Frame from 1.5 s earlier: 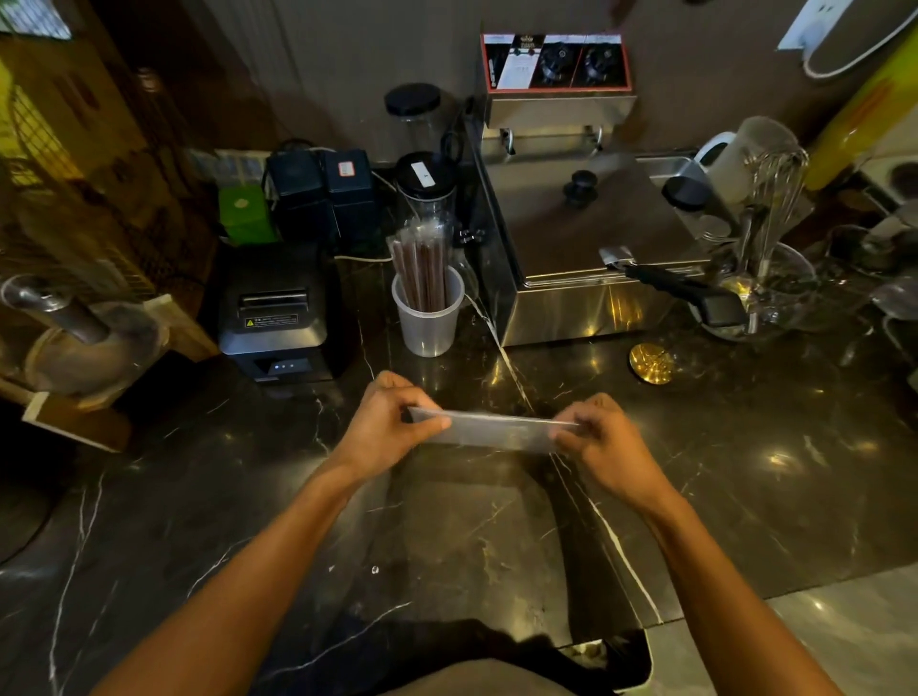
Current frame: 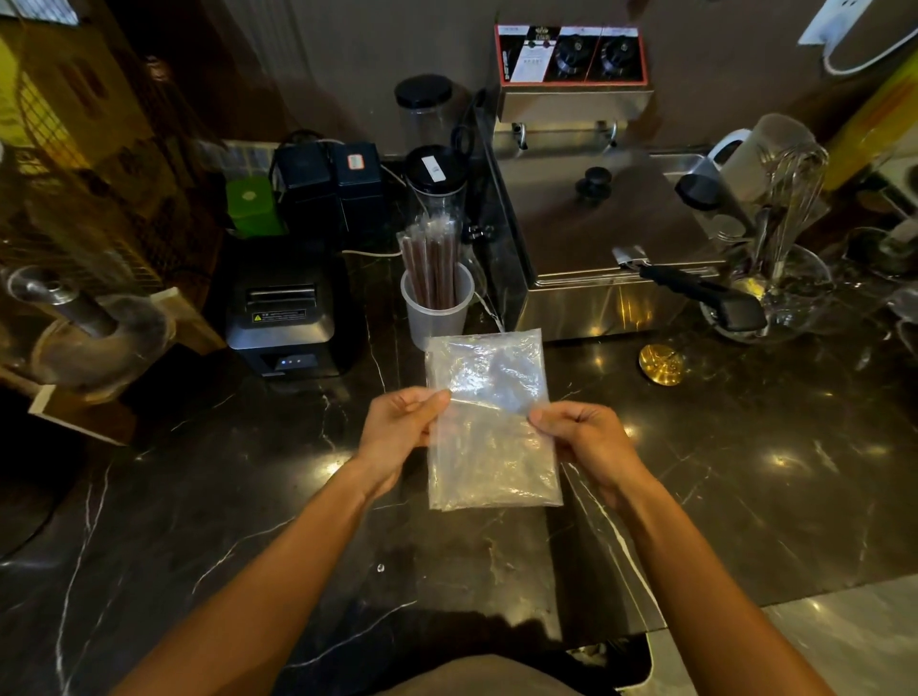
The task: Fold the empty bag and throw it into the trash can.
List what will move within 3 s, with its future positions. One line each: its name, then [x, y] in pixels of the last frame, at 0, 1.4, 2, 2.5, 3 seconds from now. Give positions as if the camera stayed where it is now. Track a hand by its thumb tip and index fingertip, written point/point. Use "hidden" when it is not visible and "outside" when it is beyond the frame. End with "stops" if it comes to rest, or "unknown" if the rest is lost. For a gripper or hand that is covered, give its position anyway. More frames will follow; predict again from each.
clear plastic bag: [492, 420] [497, 456] [510, 476] [574, 492] [736, 651]
left hand: [444, 396]/[453, 403] [447, 398]/[468, 400] [482, 426]/[486, 427] [549, 443]/[557, 443] [722, 586]/[725, 567]
right hand: [532, 416]/[524, 419] [539, 432]/[537, 440] [526, 426]/[523, 434] [618, 515]/[602, 508] outside

